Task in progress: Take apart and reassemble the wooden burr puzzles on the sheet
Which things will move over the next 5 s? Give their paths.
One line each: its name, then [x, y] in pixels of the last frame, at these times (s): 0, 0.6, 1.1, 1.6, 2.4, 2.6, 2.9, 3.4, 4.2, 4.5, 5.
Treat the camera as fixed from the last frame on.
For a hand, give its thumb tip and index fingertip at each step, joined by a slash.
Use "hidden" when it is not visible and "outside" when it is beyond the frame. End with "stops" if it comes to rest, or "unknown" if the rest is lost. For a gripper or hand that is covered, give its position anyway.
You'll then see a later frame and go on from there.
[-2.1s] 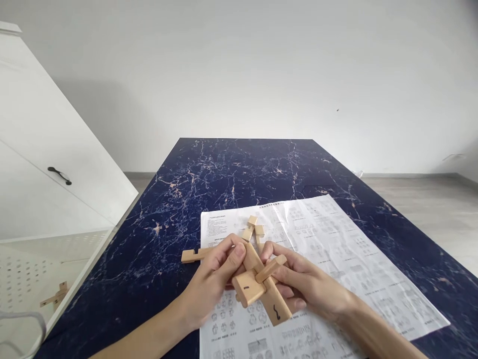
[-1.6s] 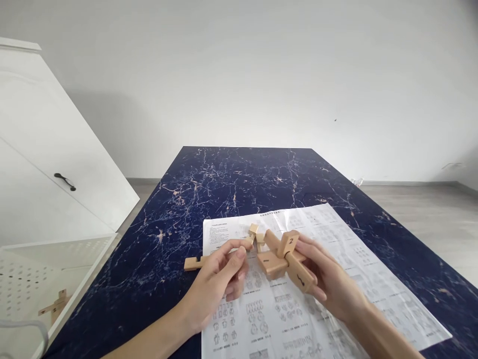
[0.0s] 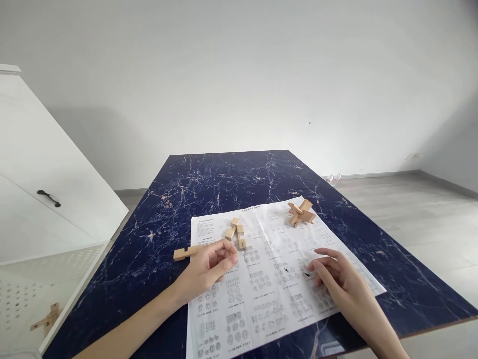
notched light wooden puzzle piece: [186, 253] [186, 253] [187, 251] [188, 253] [191, 246] [199, 255] [215, 263] [221, 242] [215, 211] [217, 213] [235, 220]
notched light wooden puzzle piece: [241, 237] [241, 237] [241, 237] [241, 237] [241, 237] [241, 237] [241, 237] [241, 237] [249, 219] [244, 218] [237, 228]
left hand: [241, 257]/[235, 266] [215, 267]/[211, 259] [201, 255]/[191, 248] [201, 252]/[191, 250] [193, 256]/[191, 244] [198, 263]/[196, 249] [205, 265]/[211, 269] [226, 234]/[223, 256] [216, 210]/[221, 221] [217, 212]/[225, 215] [232, 222]/[240, 220]
right hand: [315, 261]/[314, 254] [325, 273]/[316, 275] [318, 277]/[311, 281] [319, 284]/[313, 291] [319, 290]/[314, 292] [319, 289]/[314, 290] [316, 290]/[312, 290] [267, 255]/[264, 244] [253, 228]/[250, 224] [253, 226]/[247, 221] [247, 232]/[239, 229]

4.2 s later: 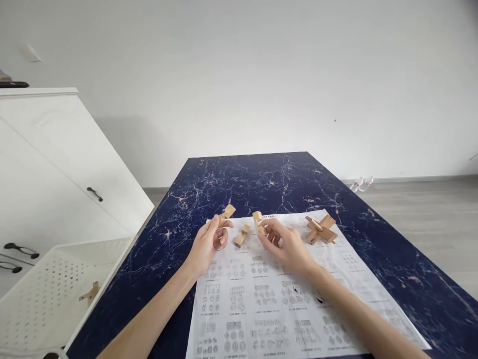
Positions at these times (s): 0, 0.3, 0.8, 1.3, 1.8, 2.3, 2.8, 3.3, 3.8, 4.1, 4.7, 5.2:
notched light wooden puzzle piece: [225, 214] [227, 216] [244, 223] [247, 224] [246, 225] [246, 226] [245, 229] [244, 242] [244, 246] [244, 248] [248, 243] [224, 224]
notched light wooden puzzle piece: [259, 223] [253, 222] [246, 231] [246, 232] [247, 234] [247, 236] [246, 238] [247, 239] [247, 243] [246, 244] [247, 239] [224, 222]
left hand: [224, 215]/[230, 225] [226, 217]/[234, 220] [240, 228]/[249, 225] [246, 231]/[251, 229] [248, 235]/[249, 236] [251, 238]/[249, 241] [249, 240]/[246, 222] [245, 232]/[249, 233] [248, 238]/[251, 239] [249, 239]/[254, 241] [259, 255]/[253, 237] [234, 222]/[233, 222]
right hand: [261, 235]/[258, 230] [260, 233]/[255, 226] [254, 239]/[247, 235] [255, 237]/[254, 225] [258, 236]/[257, 225] [260, 237]/[257, 230] [259, 239]/[253, 234] [257, 241]/[253, 238] [256, 240]/[253, 241] [256, 241]/[256, 247] [260, 230]/[257, 238] [252, 255]/[245, 238]

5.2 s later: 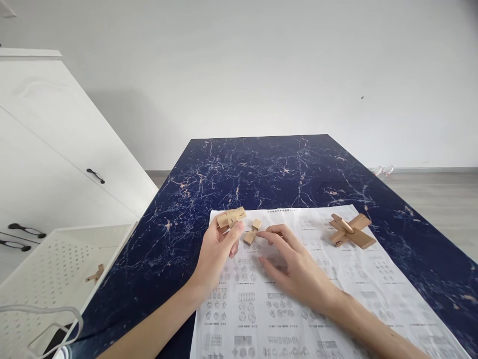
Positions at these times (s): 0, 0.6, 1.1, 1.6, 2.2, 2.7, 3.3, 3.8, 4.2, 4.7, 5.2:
notched light wooden puzzle piece: [231, 220] [236, 222] [242, 225] [255, 238] [258, 242] [259, 242] [263, 250] [270, 259] [271, 260] [272, 262] [260, 246]
notched light wooden puzzle piece: [231, 216] [236, 218] [241, 220] [252, 229] [255, 232] [256, 231] [261, 238] [269, 249] [270, 250] [272, 252] [254, 234]
notched light wooden puzzle piece: [252, 231] [251, 247] [255, 253] [273, 239] [272, 243] [273, 243] [274, 249] [276, 258] [276, 259] [275, 263] [262, 241]
left hand: [245, 220]/[241, 217] [251, 224]/[245, 219] [260, 234]/[248, 216] [273, 257]/[254, 221] [275, 262]/[258, 223] [276, 262]/[259, 224] [278, 271]/[268, 231] [284, 284]/[275, 237] [285, 288]/[276, 236] [283, 290]/[276, 238] [277, 268]/[262, 226]
right hand: [263, 257]/[255, 237] [257, 265]/[249, 251] [256, 263]/[256, 256] [277, 240]/[269, 229] [276, 244]/[265, 232] [277, 244]/[265, 234] [277, 253]/[268, 230] [279, 258]/[266, 232] [280, 261]/[267, 234] [279, 267]/[263, 237] [280, 236]/[273, 231]

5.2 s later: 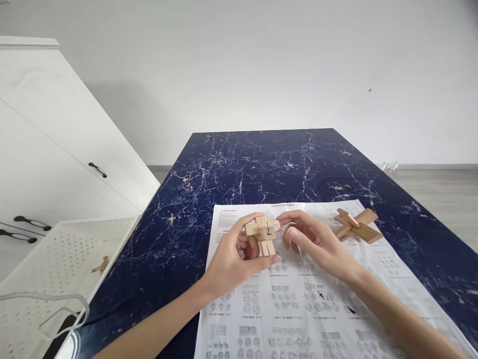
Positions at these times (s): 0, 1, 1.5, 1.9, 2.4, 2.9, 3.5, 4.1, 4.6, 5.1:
notched light wooden puzzle piece: [264, 238] [270, 247] [274, 261] [276, 230] [315, 215] [323, 215] stops
notched light wooden puzzle piece: [258, 227] [262, 239] [267, 258] [273, 234] [310, 216] [323, 215] stops
notched light wooden puzzle piece: [267, 233] [274, 241] [281, 260] [282, 237] [317, 216] [325, 215] stops
left hand: [282, 260]/[266, 220] [285, 271]/[275, 229] [280, 281]/[278, 237] [277, 259]/[262, 214] [270, 250]/[267, 228] [271, 256]/[272, 243] [272, 256]/[273, 252] [255, 293]/[259, 283] [205, 310]/[207, 298] [206, 309]/[209, 300]
right hand: [285, 229]/[277, 225] [279, 240]/[274, 243] [280, 247]/[279, 262] [286, 224]/[282, 234] [307, 210]/[320, 218] [311, 243]/[319, 235] [303, 261]/[302, 253] [327, 304]/[315, 299] [330, 316]/[318, 311] [328, 318]/[318, 312]

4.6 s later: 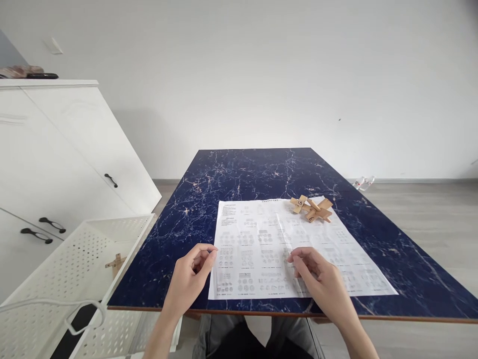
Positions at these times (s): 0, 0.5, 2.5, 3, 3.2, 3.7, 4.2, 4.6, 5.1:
left hand: [217, 253]/[217, 255] [218, 254]/[218, 257] [195, 266]/[192, 272] [202, 253]/[181, 275] [195, 246]/[170, 270] [233, 253]/[210, 264] [230, 214]/[213, 221] [229, 194]/[215, 200] [226, 182]/[210, 191]

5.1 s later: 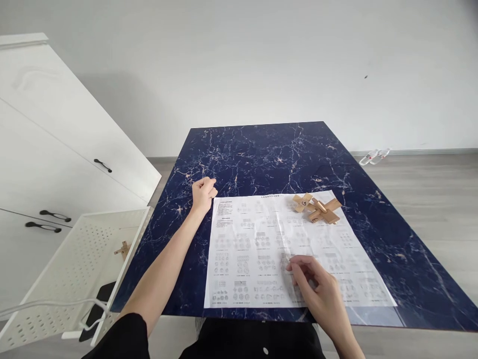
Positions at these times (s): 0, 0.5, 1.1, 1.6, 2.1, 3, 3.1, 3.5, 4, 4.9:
flat-slat wooden burr puzzle: [324, 210] [324, 210] [324, 210] [324, 210] [324, 210] [295, 252] [290, 256] [274, 259] [264, 268] [256, 264]
left hand: [218, 180]/[202, 191] [212, 172]/[199, 188] [221, 183]/[206, 191] [223, 186]/[210, 194] [217, 181]/[208, 190] [244, 200]/[232, 208] [255, 217]/[249, 225] [245, 257]/[251, 246] [265, 281]/[262, 277] [251, 272]/[248, 283]
right hand: [293, 264]/[290, 268] [296, 263]/[291, 266] [337, 248]/[341, 243] [342, 239]/[340, 220] [333, 226]/[335, 208] [311, 257]/[316, 270] [307, 261]/[311, 274] [283, 262]/[295, 283] [268, 284]/[280, 299] [273, 280]/[268, 274]

